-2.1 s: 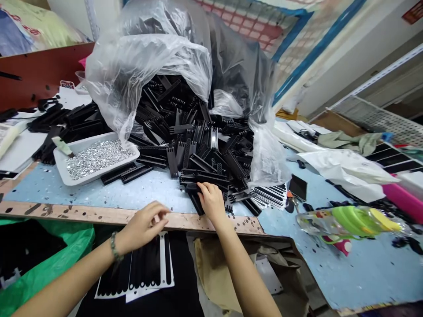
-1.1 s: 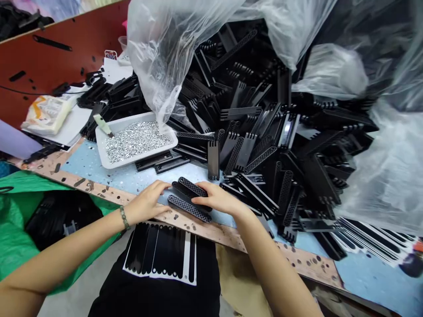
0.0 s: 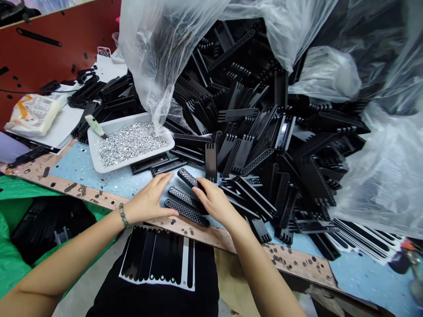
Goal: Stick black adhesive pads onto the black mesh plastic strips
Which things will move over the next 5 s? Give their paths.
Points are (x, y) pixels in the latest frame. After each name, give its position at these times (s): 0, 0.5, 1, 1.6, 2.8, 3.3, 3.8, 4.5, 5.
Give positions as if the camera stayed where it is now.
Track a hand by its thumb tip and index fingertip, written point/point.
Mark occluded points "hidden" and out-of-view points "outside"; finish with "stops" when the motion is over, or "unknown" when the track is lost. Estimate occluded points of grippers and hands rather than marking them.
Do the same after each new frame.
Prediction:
black mesh plastic strip: (186, 212) (191, 221) (171, 221) (177, 220) (181, 217) stops
black mesh plastic strip: (187, 200) (194, 211) (170, 211) (179, 213) (178, 208) stops
black mesh plastic strip: (190, 180) (187, 185) (186, 191) (180, 204) (182, 201) stops
black mesh plastic strip: (169, 166) (169, 166) (169, 166) (169, 166) (183, 193) stops
black mesh plastic strip: hidden hidden hidden hidden (187, 154) (178, 174) (185, 188) stops
left hand: (178, 213)/(177, 174) (169, 205)/(180, 207) (162, 221)/(171, 196) (167, 217)/(176, 191) (173, 185)/(171, 189) (159, 173)/(163, 164) (169, 224)/(171, 171) (147, 157)/(147, 138) (130, 140)/(134, 141)
right hand: (193, 188)/(190, 182) (199, 198)/(192, 192) (178, 219)/(172, 199) (189, 184)/(187, 175) (183, 174)/(177, 172) (185, 181)/(184, 172) (189, 213)/(188, 180) (175, 154)/(168, 148) (144, 139)/(146, 143)

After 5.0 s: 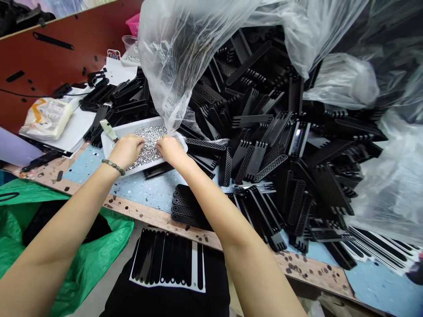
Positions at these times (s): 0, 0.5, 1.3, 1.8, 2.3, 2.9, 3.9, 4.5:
pinch of small silver washers: hidden (198, 188) (195, 197) stops
left hand: (143, 144)/(146, 145) (195, 194)/(198, 195) (183, 197)/(187, 187) (180, 195)/(187, 187) (176, 196)/(183, 187) (184, 198)/(192, 192) (173, 200)/(186, 197) (168, 201)/(183, 195)
right hand: (157, 143)/(158, 148) (201, 188)/(195, 185) (226, 206)/(212, 194) (217, 201)/(209, 196) (221, 201)/(215, 195) (211, 198)/(203, 194) (224, 215)/(215, 201) (224, 217)/(214, 202)

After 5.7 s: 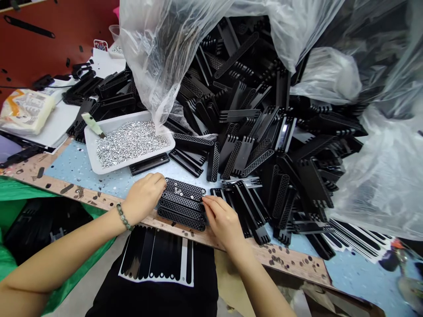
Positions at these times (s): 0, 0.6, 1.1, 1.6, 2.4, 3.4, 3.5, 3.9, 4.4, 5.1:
left hand: (165, 186)/(164, 189) (163, 189)/(167, 190) (162, 189)/(164, 190) (162, 188)/(163, 189) (164, 188)/(166, 188) (159, 196)/(169, 187) (167, 206)/(176, 191) (172, 185)/(178, 183) (175, 182)/(175, 184) (155, 205)/(166, 198)

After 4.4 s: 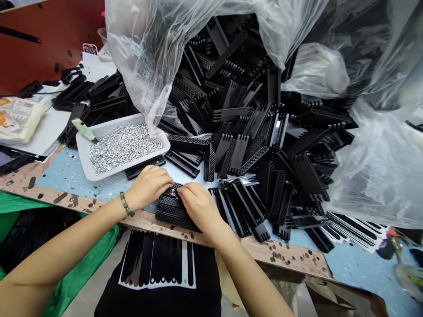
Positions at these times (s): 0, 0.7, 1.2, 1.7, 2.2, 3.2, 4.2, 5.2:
left hand: (172, 185)/(171, 186) (153, 210)/(163, 201) (156, 207)/(164, 197) (176, 192)/(176, 195) (177, 192)/(173, 198) (148, 216)/(160, 208) (182, 242)/(186, 216) (178, 227)/(190, 211)
right hand: (183, 193)/(179, 193) (206, 210)/(200, 207) (207, 213)/(197, 205) (201, 205)/(193, 202) (205, 222)/(198, 220) (178, 195)/(178, 196) (190, 199)/(187, 201) (209, 230)/(197, 221)

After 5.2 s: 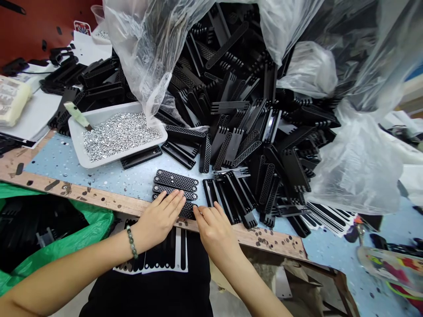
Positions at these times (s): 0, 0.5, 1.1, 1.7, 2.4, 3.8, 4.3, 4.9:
white sheet of black adhesive pads: (156, 251) (156, 251) (156, 251) (156, 251) (156, 251) (152, 258) (176, 276) (163, 262)
black adhesive pad: hidden hidden hidden hidden hidden (183, 260) (193, 254) (218, 220)
left hand: (174, 214)/(186, 199) (177, 216)/(187, 199) (173, 175)/(172, 178) (157, 209)/(163, 209) (144, 215)/(157, 207) (174, 243)/(177, 228) (187, 254)/(190, 253) (157, 236)/(158, 230)
right hand: (203, 216)/(192, 208) (201, 215)/(192, 205) (183, 184)/(178, 186) (201, 224)/(191, 219) (198, 228)/(192, 219) (186, 259)/(187, 247) (195, 255)/(195, 241) (212, 217)/(205, 205)

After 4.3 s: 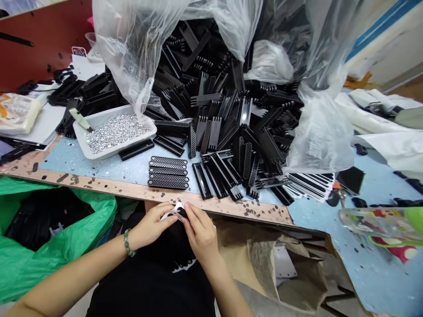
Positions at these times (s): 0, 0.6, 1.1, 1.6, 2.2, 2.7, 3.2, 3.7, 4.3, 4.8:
white sheet of black adhesive pads: (171, 233) (162, 234) (152, 230) stops
black adhesive pad: (182, 214) (196, 182) (150, 178) (149, 178) (161, 177) (162, 177) (161, 178) (164, 179) stops
left hand: (179, 216)/(182, 217) (156, 213)/(157, 209) (149, 187)/(150, 179) (152, 182)/(151, 181) (155, 182)/(157, 182) (157, 183)/(157, 183) (157, 183)/(157, 184) (157, 183)/(157, 184) (153, 186)/(151, 182) (144, 224)/(143, 220)
right hand: (186, 218)/(184, 203) (196, 184)/(190, 176) (158, 182)/(154, 181) (158, 182)/(154, 182) (175, 181)/(171, 183) (176, 181)/(175, 185) (176, 182)/(175, 184) (179, 181)/(181, 184) (186, 199)/(187, 187) (158, 224)/(151, 217)

